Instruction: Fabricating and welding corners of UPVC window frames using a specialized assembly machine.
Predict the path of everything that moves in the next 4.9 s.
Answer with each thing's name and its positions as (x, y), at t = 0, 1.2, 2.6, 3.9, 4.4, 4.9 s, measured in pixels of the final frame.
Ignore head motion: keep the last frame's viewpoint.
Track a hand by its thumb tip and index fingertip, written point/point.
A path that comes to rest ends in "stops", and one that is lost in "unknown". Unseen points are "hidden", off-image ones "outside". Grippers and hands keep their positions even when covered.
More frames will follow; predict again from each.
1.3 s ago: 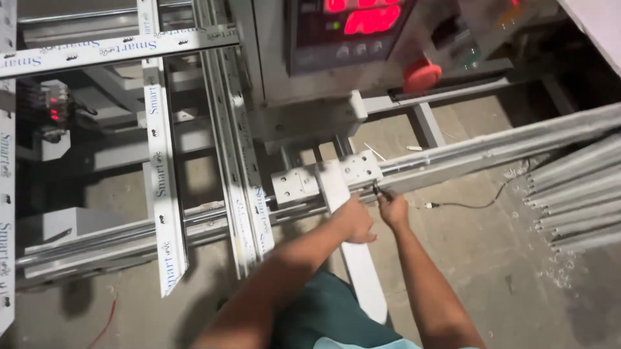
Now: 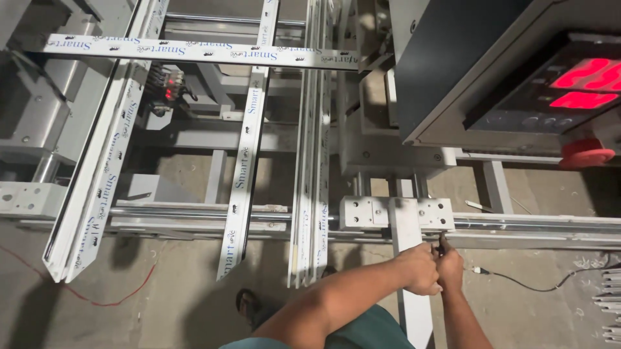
small black locking lever: (442, 243) (437, 248) (470, 232) stops
left hand: (438, 292)/(419, 281) (441, 291)/(423, 280) (428, 286)/(413, 274) (259, 195)/(257, 185) outside outside
right hand: (432, 246)/(441, 235) (436, 248)/(447, 235) (464, 242)/(477, 244) outside unknown

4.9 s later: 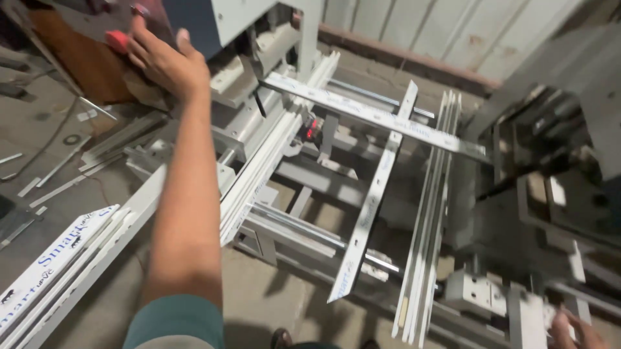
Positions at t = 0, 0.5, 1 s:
left hand: (187, 34)/(139, 17) (267, 168)/(236, 144) unknown
right hand: (551, 309)/(556, 305) (456, 327)/(466, 320) (417, 323)/(427, 311)

